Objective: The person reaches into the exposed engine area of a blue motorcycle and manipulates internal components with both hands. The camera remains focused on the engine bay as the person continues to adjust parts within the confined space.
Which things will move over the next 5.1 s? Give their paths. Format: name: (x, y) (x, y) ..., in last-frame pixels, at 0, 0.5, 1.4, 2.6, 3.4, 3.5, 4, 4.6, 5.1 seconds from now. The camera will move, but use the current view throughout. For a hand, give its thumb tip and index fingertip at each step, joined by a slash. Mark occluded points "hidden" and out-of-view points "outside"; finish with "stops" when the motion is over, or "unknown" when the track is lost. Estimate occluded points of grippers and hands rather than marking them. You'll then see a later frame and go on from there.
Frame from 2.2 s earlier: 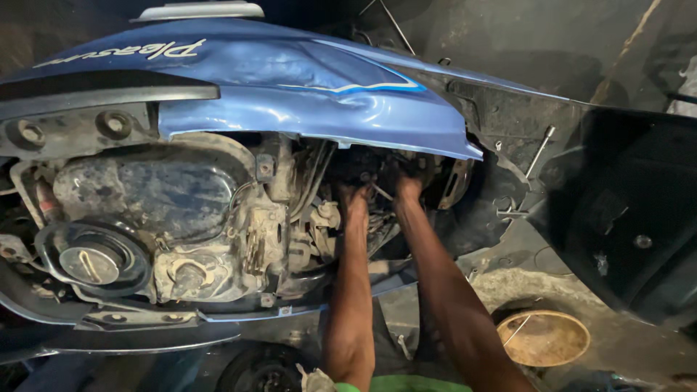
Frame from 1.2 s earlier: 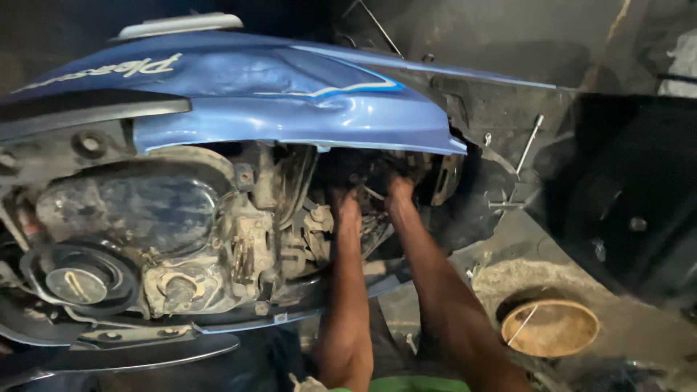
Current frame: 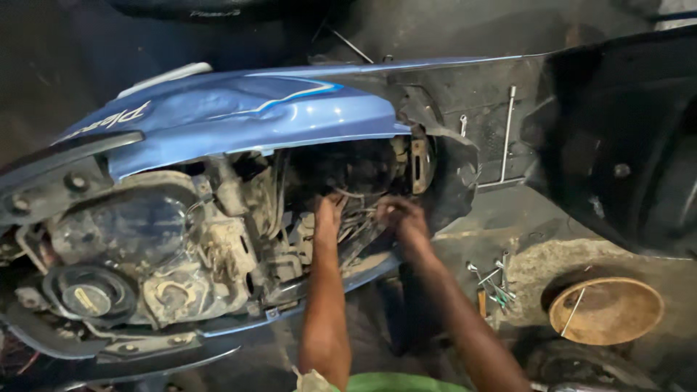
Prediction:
left hand: (341, 180)/(335, 167) (332, 166)/(336, 161) (308, 171)/(315, 166) (333, 170)/(336, 169) (336, 162)/(338, 155) (340, 164)/(341, 157) (352, 168)/(354, 161) (341, 174)/(342, 167) (339, 175)/(336, 166)
right hand: (383, 201)/(375, 194) (370, 206)/(363, 201) (350, 183)/(362, 179) (360, 171)/(366, 165) (355, 166)/(369, 164) (355, 165)/(371, 162) (355, 162)/(370, 166) (354, 163)/(369, 162) (347, 163)/(356, 154)

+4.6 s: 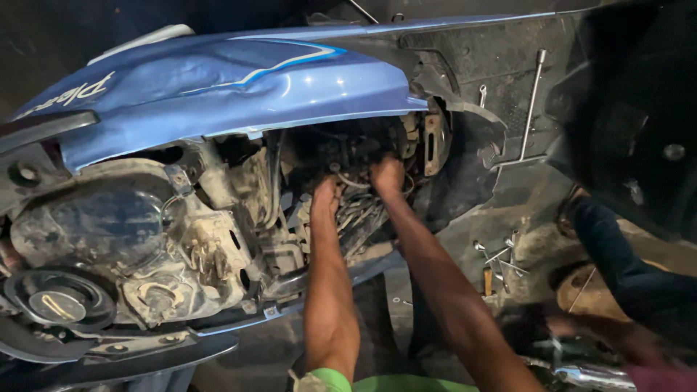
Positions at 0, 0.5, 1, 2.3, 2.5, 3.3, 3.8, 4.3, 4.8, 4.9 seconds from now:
left hand: (344, 154)/(345, 146) (342, 155)/(339, 145) (345, 155)/(342, 147) (342, 164)/(340, 161) (341, 163)/(339, 161) (342, 161)/(341, 163) stops
right hand: (359, 143)/(376, 141) (351, 143)/(362, 132) (344, 143)/(363, 138) (346, 140)/(355, 131) (341, 139)/(363, 135) (340, 141)/(360, 134) (343, 146)/(364, 143) (348, 149)/(365, 142) stops

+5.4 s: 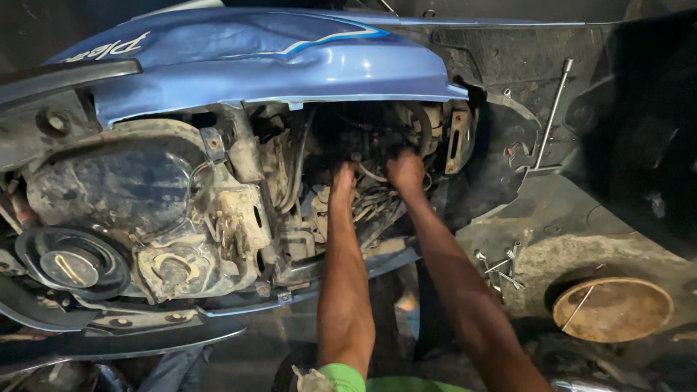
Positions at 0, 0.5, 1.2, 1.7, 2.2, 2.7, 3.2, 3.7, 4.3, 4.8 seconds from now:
left hand: (362, 151)/(356, 156) (362, 145)/(362, 144) (362, 153)/(370, 144) (356, 145)/(369, 140) (342, 133)/(355, 135) (333, 120)/(351, 138) (339, 134)/(356, 128) (339, 135)/(355, 146) (340, 135)/(356, 138) (341, 136)/(351, 134)
right hand: (377, 142)/(394, 140) (382, 137)/(393, 122) (380, 131)/(395, 120) (382, 139)/(397, 134) (383, 129)/(392, 114) (384, 126)/(388, 126) (380, 123)/(389, 97) (379, 130)/(389, 124) (370, 125)/(390, 119) (372, 130)/(373, 115)

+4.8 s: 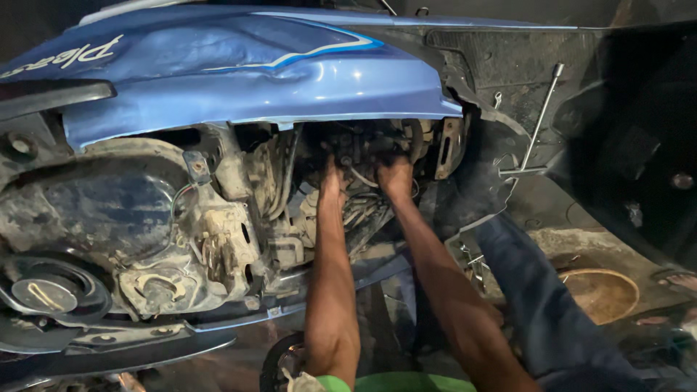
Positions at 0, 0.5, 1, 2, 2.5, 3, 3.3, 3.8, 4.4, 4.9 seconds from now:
left hand: (330, 138)/(341, 134) (329, 141)/(346, 145) (329, 141)/(336, 140) (326, 135)/(341, 131) (320, 137)/(336, 133) (318, 131)/(340, 135) (318, 132)/(339, 132) (342, 146)/(335, 149) (351, 181)/(340, 134) (330, 139)/(335, 103)
right hand: (364, 140)/(365, 124) (368, 138)/(381, 134) (365, 136)/(381, 128) (370, 139)/(381, 125) (361, 131)/(370, 121) (357, 131)/(368, 120) (362, 134)/(384, 126) (434, 178)/(424, 168) (361, 296)/(356, 290) (330, 299)/(325, 293)

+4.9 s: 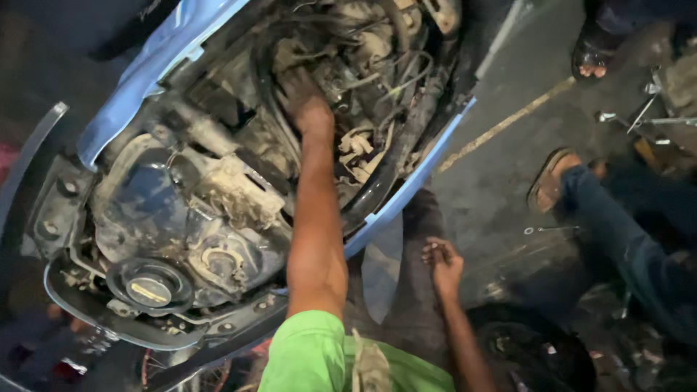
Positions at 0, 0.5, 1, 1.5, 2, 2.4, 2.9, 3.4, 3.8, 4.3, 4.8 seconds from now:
left hand: (311, 76)/(290, 39) (314, 84)/(300, 36) (327, 83)/(308, 60) (264, 30)/(246, 52) (273, 31)/(266, 49) (288, 59)/(272, 27) (309, 34)/(300, 28) (296, 34)/(293, 58) (286, 34)/(280, 50) (293, 27)/(295, 53) (303, 32)/(306, 55)
right hand: (435, 240)/(428, 237) (436, 236)/(431, 232) (396, 112)/(388, 94) (345, 43)/(335, 49) (370, 62)/(364, 60) (348, 69)/(349, 63) (371, 54)/(367, 57) (373, 57)/(367, 56) (364, 42)/(350, 59) (340, 53)/(333, 58) (346, 50)/(341, 61)

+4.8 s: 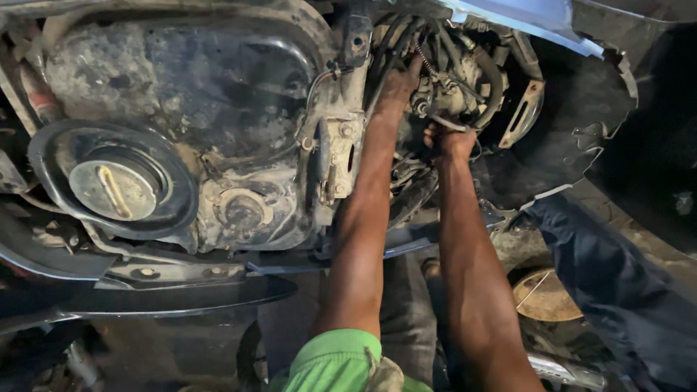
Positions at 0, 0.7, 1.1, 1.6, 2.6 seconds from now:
left hand: (432, 39)/(405, 51) (430, 40)/(390, 35) (426, 44)/(399, 55) (395, 89)/(413, 47) (409, 87)/(425, 38)
right hand: (452, 94)/(437, 95) (450, 95)/(439, 98) (461, 93)/(451, 86) (501, 87)/(496, 96) (495, 177)/(495, 169)

